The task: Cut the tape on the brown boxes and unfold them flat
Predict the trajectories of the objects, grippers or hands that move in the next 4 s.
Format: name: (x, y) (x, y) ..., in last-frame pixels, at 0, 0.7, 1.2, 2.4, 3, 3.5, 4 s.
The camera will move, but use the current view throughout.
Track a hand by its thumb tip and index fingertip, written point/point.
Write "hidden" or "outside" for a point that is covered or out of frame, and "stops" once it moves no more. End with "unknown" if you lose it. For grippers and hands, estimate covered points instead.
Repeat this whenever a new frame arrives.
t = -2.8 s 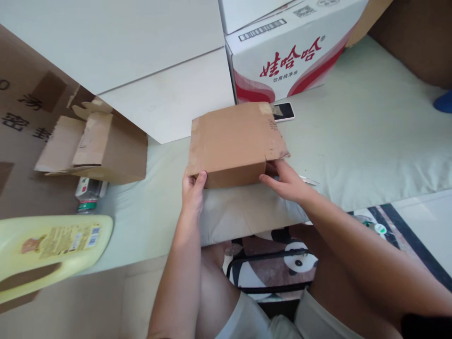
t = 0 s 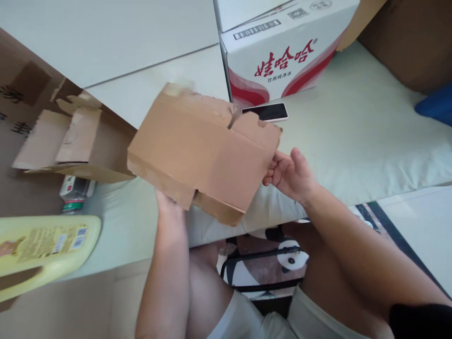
brown cardboard box: (203, 153) (272, 153) hidden hidden hidden hidden hidden
brown cardboard box with taped, printed flaps: (81, 144) (81, 144) (81, 144) (99, 148) (198, 189) (223, 159) (242, 159)
left hand: (159, 162)/(172, 164) (160, 169)/(167, 167) (168, 165)/(173, 174) (82, 211)/(87, 224) (80, 192)/(116, 178) (124, 169)/(157, 162) (123, 174)/(175, 169)
right hand: (285, 149)/(265, 163) (323, 183)/(334, 192) unknown

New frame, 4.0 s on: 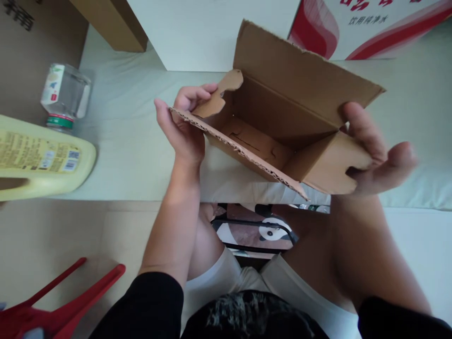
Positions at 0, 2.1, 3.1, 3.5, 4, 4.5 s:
brown cardboard box with taped, printed flaps: (275, 122) (288, 76) (239, 142) (242, 145) stops
white utility knife: (315, 159) (315, 159) (301, 143) outside (378, 159) (366, 194)
left hand: (136, 79)/(204, 103) (226, 113)/(231, 136) (213, 102)/(204, 93) (211, 100)/(205, 95) (208, 101)/(204, 96) (207, 101)/(204, 97)

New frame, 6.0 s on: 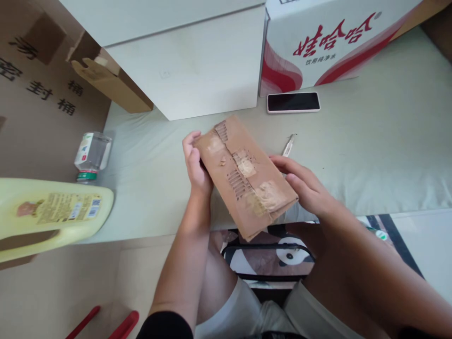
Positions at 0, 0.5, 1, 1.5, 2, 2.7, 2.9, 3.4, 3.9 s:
brown cardboard box with taped, printed flaps: (244, 177) (245, 182) (246, 184) (240, 186) (239, 184) (231, 185) (229, 187) (225, 189) (216, 184)
left hand: (193, 146)/(199, 136) (199, 142)/(206, 145) (204, 147)/(203, 152) (190, 139)/(194, 148) (184, 138)/(188, 151) (179, 144)/(179, 155) (171, 140)/(180, 153) (147, 145)/(173, 162) unknown
right hand: (281, 175)/(264, 163) (280, 228)/(262, 159) (281, 217)/(261, 164) (282, 227)/(257, 166) (280, 225)/(258, 166) (272, 205)/(259, 195) (270, 201)/(255, 170) (277, 198)/(260, 176) (262, 181)/(254, 176)

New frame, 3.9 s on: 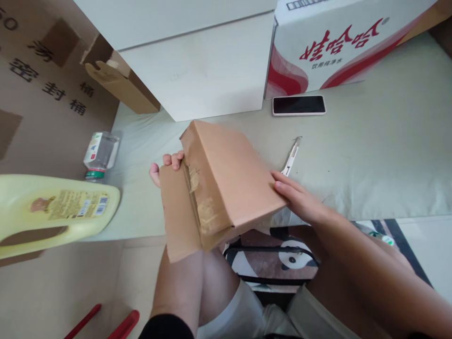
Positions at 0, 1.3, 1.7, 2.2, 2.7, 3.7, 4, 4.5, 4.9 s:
brown cardboard box with taped, printed flaps: (222, 184) (259, 148) (257, 145) stops
right hand: (269, 181)/(259, 177) (303, 162)/(287, 151) (309, 158)/(293, 150) (311, 158)/(292, 154) (306, 160)/(290, 161) unknown

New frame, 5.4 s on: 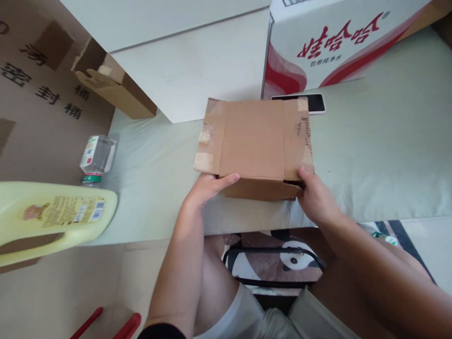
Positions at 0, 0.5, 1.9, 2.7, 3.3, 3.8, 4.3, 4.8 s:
right hand: (296, 172)/(288, 172) (294, 172)/(288, 170) (294, 170)/(286, 166) (293, 172)/(281, 169) stops

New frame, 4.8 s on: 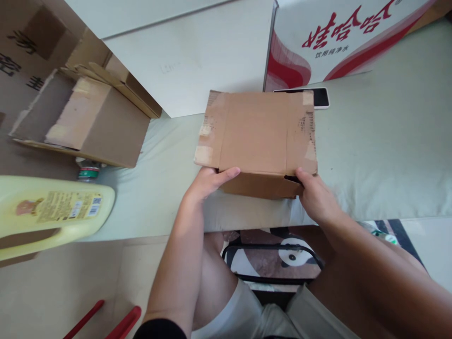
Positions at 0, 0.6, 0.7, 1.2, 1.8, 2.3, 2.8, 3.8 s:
right hand: (294, 169)/(279, 168) (292, 171)/(279, 169) (292, 172)/(279, 169) (292, 172)/(278, 170) (291, 171)/(278, 173) (292, 170)/(278, 175) stops

